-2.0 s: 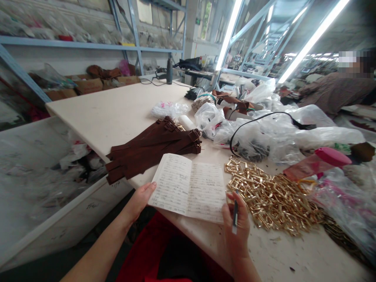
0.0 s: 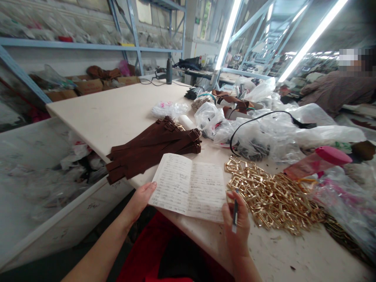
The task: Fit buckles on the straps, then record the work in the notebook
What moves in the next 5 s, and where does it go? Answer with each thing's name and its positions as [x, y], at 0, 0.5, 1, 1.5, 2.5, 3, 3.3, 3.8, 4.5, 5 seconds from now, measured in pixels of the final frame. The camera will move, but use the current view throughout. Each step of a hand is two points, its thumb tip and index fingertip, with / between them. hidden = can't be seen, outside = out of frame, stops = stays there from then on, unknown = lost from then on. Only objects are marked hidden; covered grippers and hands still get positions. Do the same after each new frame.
dark pen: [235, 214] [235, 214] [235, 214] [236, 214] [235, 215] [235, 215] [235, 214] [235, 215] [240, 221] [243, 221]
left hand: [159, 183]/[164, 186] [158, 182]/[164, 185] [159, 183]/[164, 185] [159, 183]/[164, 185] [159, 183]/[164, 186] [158, 183]/[164, 186] [158, 183]/[164, 185] [158, 186]/[156, 186] [204, 224]/[198, 193] [199, 218]/[198, 195]
right hand: [225, 205]/[233, 193] [225, 205]/[233, 193] [226, 205]/[233, 194] [226, 205]/[233, 193] [227, 205]/[234, 194] [226, 206]/[233, 194] [226, 205]/[233, 194] [226, 205]/[233, 194] [231, 211]/[238, 198] [233, 211]/[240, 198]

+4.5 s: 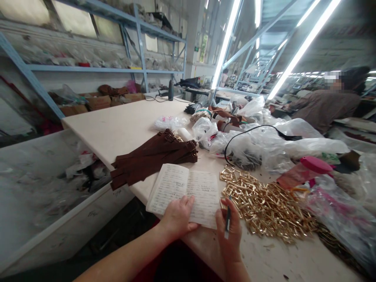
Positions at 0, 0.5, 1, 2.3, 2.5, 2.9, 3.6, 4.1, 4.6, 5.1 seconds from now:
dark pen: [227, 221] [229, 221] [234, 221] [210, 189] [211, 189] [210, 188] [211, 189] [214, 188] stops
left hand: [196, 226]/[192, 197] [192, 220]/[193, 200] [185, 212]/[192, 199] [179, 211]/[187, 195] stops
right hand: [219, 212]/[226, 200] [221, 212]/[227, 200] [226, 207]/[229, 200] [202, 186]/[201, 188] [203, 185]/[203, 189] [202, 185]/[202, 189] [204, 185]/[203, 189] stops

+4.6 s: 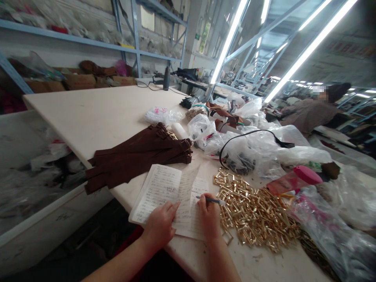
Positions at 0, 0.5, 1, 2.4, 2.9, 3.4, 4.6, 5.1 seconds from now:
right hand: [203, 196]/[201, 199] [202, 196]/[200, 199] [203, 196]/[201, 199] [204, 196]/[202, 199] [207, 197]/[205, 201] [204, 200]/[202, 202] [194, 205]/[197, 202] unknown

